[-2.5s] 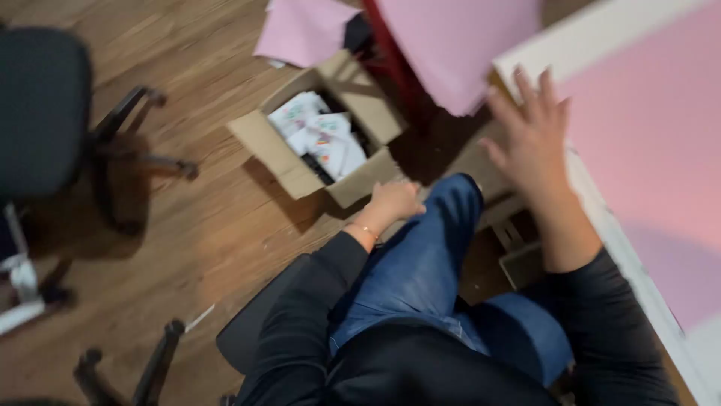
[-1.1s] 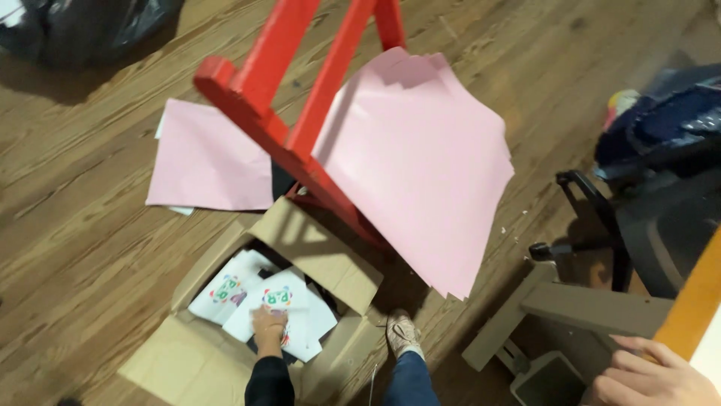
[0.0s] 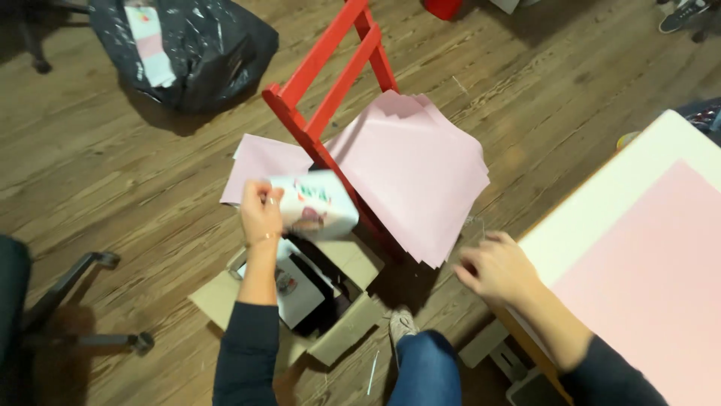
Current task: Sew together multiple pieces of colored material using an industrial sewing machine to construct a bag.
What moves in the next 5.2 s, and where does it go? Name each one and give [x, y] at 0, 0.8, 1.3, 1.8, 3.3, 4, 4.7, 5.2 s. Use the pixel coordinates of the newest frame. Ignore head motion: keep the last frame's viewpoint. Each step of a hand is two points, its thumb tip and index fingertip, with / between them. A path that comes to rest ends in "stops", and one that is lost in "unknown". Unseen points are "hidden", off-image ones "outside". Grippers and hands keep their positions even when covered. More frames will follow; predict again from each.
white and black printed fabric strip: [313, 203] outside [630, 405] [508, 361] outside outside outside outside
left hand: [280, 189]/[271, 191] [431, 227]/[437, 217] [245, 165]/[248, 166] [81, 221]/[97, 206] [549, 394]/[555, 365] outside [661, 226]/[684, 219] [655, 215]/[716, 203]
right hand: [455, 270]/[474, 270] outside/[616, 397] outside outside outside outside outside outside

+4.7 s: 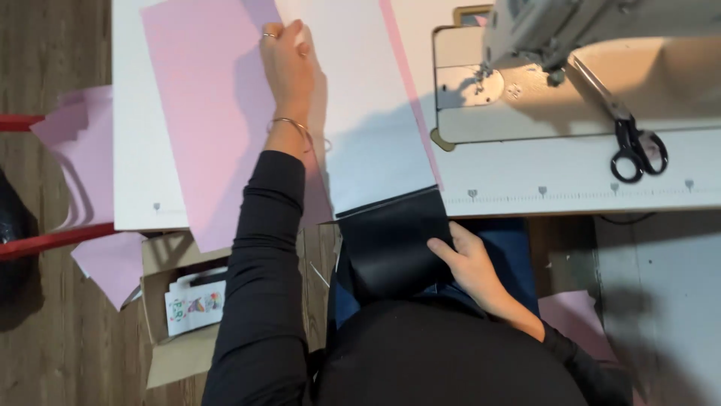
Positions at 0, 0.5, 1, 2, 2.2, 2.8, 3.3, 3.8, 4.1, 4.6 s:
white and black printed fabric strip: [372, 152] [365, 148] [359, 128] [370, 119] [369, 118] [366, 125] [362, 128] [361, 121] [354, 128] [367, 141]
left hand: [304, 45]/[305, 26] [300, 39]/outside [402, 179]/[426, 157] [428, 172]/[424, 171] [428, 173]/[424, 171] [427, 170]/[425, 165] [425, 167]/[427, 164] [398, 194]/[415, 179] [394, 199]/[405, 173] [387, 233]/[403, 217]
right hand: [431, 246]/[426, 233] [424, 240]/[417, 229] [422, 238]/[421, 229] [431, 234]/[418, 202] [430, 234]/[418, 202] [424, 242]/[437, 198] [430, 242]/[432, 202] [436, 213]/[415, 194] [435, 211]/[407, 191] [420, 221]/[418, 226]

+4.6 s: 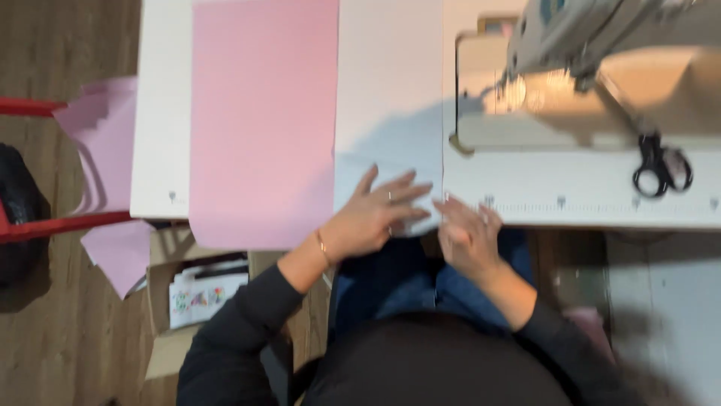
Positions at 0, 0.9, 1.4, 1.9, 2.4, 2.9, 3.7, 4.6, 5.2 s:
white and black printed fabric strip: [389, 130] [391, 144] [384, 147] [389, 141] [387, 139] [385, 141] [387, 140] [381, 146] [382, 134]
pink fabric sheet: [299, 124] [299, 124] [299, 124] [299, 124] [299, 124] [299, 124] [299, 124] [299, 124] [265, 118]
left hand: [405, 226]/[423, 210] [414, 225]/[433, 198] [375, 53]/[344, 28] [334, 19]/[327, 24] [323, 19]/[321, 24] [333, 18]/[329, 29] [336, 16]/[329, 21] [414, 129]/[423, 106] outside
right hand: [438, 215]/[437, 220] [436, 237]/[429, 235] [439, 242]/[426, 246] [438, 242]/[424, 242] [435, 245]/[423, 245] [435, 245]/[425, 248] [437, 244]/[424, 246] [441, 244]/[423, 242] [441, 236]/[427, 236]

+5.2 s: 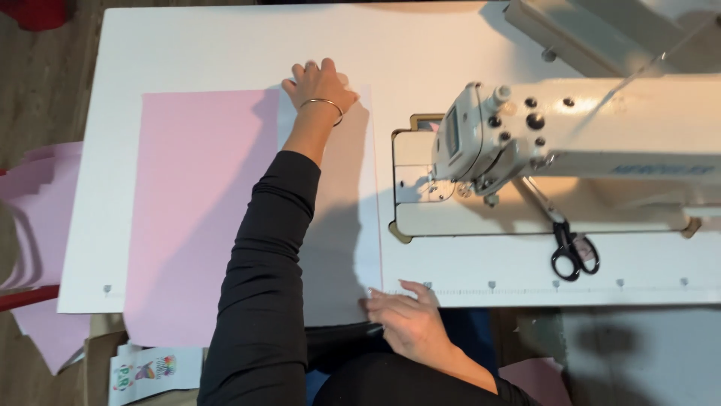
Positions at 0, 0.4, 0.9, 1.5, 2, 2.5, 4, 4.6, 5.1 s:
white and black printed fabric strip: [332, 220] [337, 217] [361, 328] [387, 354] [382, 335] [383, 332] [389, 283] [380, 284] [378, 284]
pink fabric sheet: [220, 209] [234, 215] [243, 313] [273, 338] [261, 326] [266, 319] [270, 283] stops
left hand: [354, 94]/[332, 77] [343, 86]/[333, 88] [385, 180]/[380, 180] [403, 200]/[403, 199] [408, 198]/[400, 195] [409, 200]/[404, 197] [411, 200]/[405, 195] [406, 197]/[400, 200] [404, 192]/[398, 198]
right hand: [387, 320]/[373, 322] [394, 307]/[383, 310] outside outside outside outside [607, 253]/[669, 242] [653, 255]/[684, 228] [651, 256]/[639, 241]

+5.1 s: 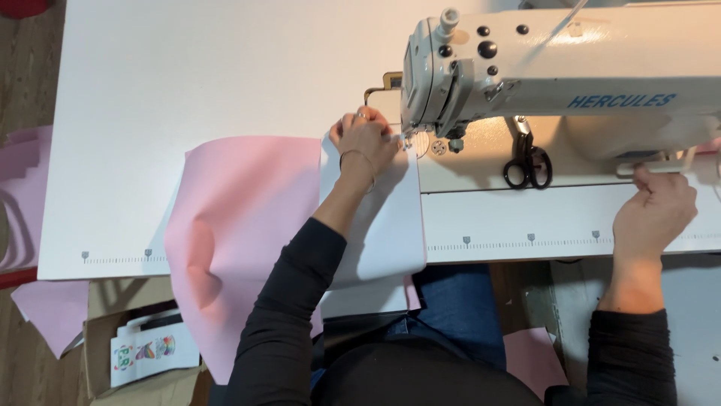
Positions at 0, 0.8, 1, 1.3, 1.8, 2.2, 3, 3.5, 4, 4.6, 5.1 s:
white and black printed fabric strip: [372, 237] [376, 236] [380, 252] [372, 271] [372, 282] [371, 280] [380, 265] [377, 264] [379, 262] [380, 261] [379, 253]
pink fabric sheet: [259, 237] [261, 240] [263, 254] [272, 265] [272, 277] [272, 273] [271, 235] [269, 235] [271, 237] [270, 235] [269, 227]
left hand: [394, 141]/[388, 147] [399, 146]/[391, 144] [388, 176]/[379, 147] [301, 314]/[291, 299] [365, 375]/[346, 363] [323, 341]/[299, 321] [417, 203]/[413, 165] [414, 205]/[410, 167] [415, 204]/[411, 165] [414, 201]/[409, 162] [416, 194]/[410, 154]
right hand: [654, 187]/[641, 173] [445, 292]/[440, 259] [407, 298]/[402, 278] [404, 318]/[406, 291] [395, 343]/[400, 316] [398, 340]/[400, 317] [410, 334]/[401, 317] [408, 334]/[399, 322] [412, 334]/[403, 322] [414, 332]/[405, 318] [412, 322]/[401, 306]

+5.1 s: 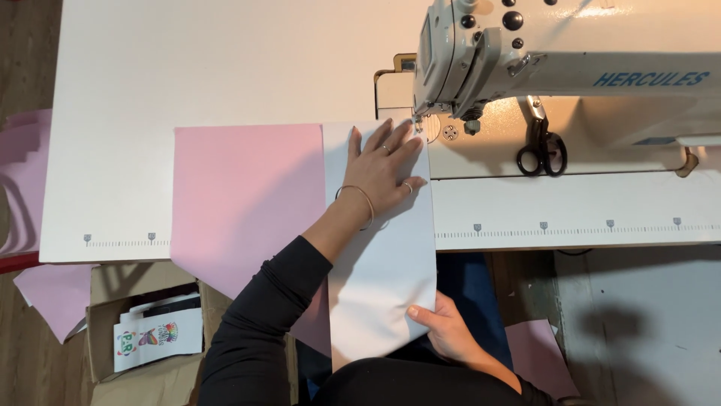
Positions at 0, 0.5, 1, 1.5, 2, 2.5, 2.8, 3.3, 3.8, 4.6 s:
white and black printed fabric strip: [382, 242] [378, 226] [379, 227] [380, 224] [380, 194] [376, 187] [377, 182] [373, 196] [374, 195] [375, 184]
pink fabric sheet: [270, 214] [268, 198] [279, 208] [278, 206] [276, 185] [274, 162] [275, 155] [267, 171] [266, 171] [272, 159]
left hand: [422, 182]/[416, 141] [421, 163]/[407, 129] [406, 268]/[423, 234] [405, 267]/[420, 236] [403, 232]/[416, 206] [398, 199]/[413, 176] [392, 201]/[402, 174] [379, 245]/[374, 201] [369, 238]/[377, 209] [371, 242]/[378, 209]
right hand: [414, 313]/[404, 297] [407, 290]/[399, 277] [405, 301]/[403, 293] [406, 297]/[404, 291] [413, 263]/[407, 263] [416, 256]/[404, 262] [412, 271]/[406, 266] [406, 279]/[407, 273] [406, 277]/[406, 276] [411, 273]/[403, 269]

